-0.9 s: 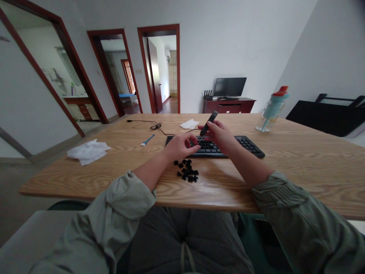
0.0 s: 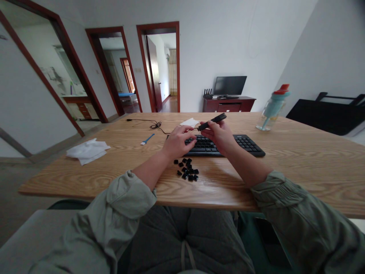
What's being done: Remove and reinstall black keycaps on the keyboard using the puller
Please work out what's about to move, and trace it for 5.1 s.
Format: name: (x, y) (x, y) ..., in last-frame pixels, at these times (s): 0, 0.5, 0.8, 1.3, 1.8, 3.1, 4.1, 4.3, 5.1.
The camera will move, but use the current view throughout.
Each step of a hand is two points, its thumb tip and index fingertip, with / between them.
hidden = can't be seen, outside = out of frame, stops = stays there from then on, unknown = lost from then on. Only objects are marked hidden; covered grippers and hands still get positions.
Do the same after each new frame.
black keycap puller tool: (212, 122) (211, 124) (210, 124) (208, 126) (206, 129) (206, 131) stops
left hand: (195, 141)/(195, 140) (192, 140)/(194, 138) (193, 142)/(193, 140) (190, 142)/(190, 139) (183, 137)/(186, 136) (185, 143)/(189, 142) stops
right hand: (208, 121)/(209, 122) (208, 122)/(209, 123) (206, 124)/(208, 124) (203, 125)/(205, 124) (195, 134)/(197, 134) (196, 130)/(200, 139) stops

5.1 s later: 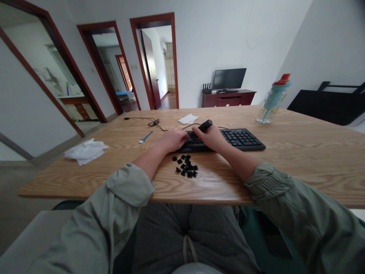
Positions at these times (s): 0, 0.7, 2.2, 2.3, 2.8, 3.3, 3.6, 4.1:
black keycap puller tool: (203, 127) (203, 132) (202, 129) (200, 129) (202, 140) (198, 126) (193, 123) (191, 123)
left hand: (184, 139)/(187, 140) (185, 140)/(187, 143) (184, 140)/(186, 141) (184, 140)/(186, 142) (186, 141)/(185, 145) (191, 138)/(191, 130) (192, 132)/(193, 129) (192, 130)/(190, 130)
right hand: (193, 129)/(197, 135) (192, 133)/(197, 135) (191, 131)/(195, 135) (191, 130)/(195, 134) (194, 141)/(197, 139) (192, 135)/(190, 132) (192, 132)/(190, 130) (188, 141)/(187, 139)

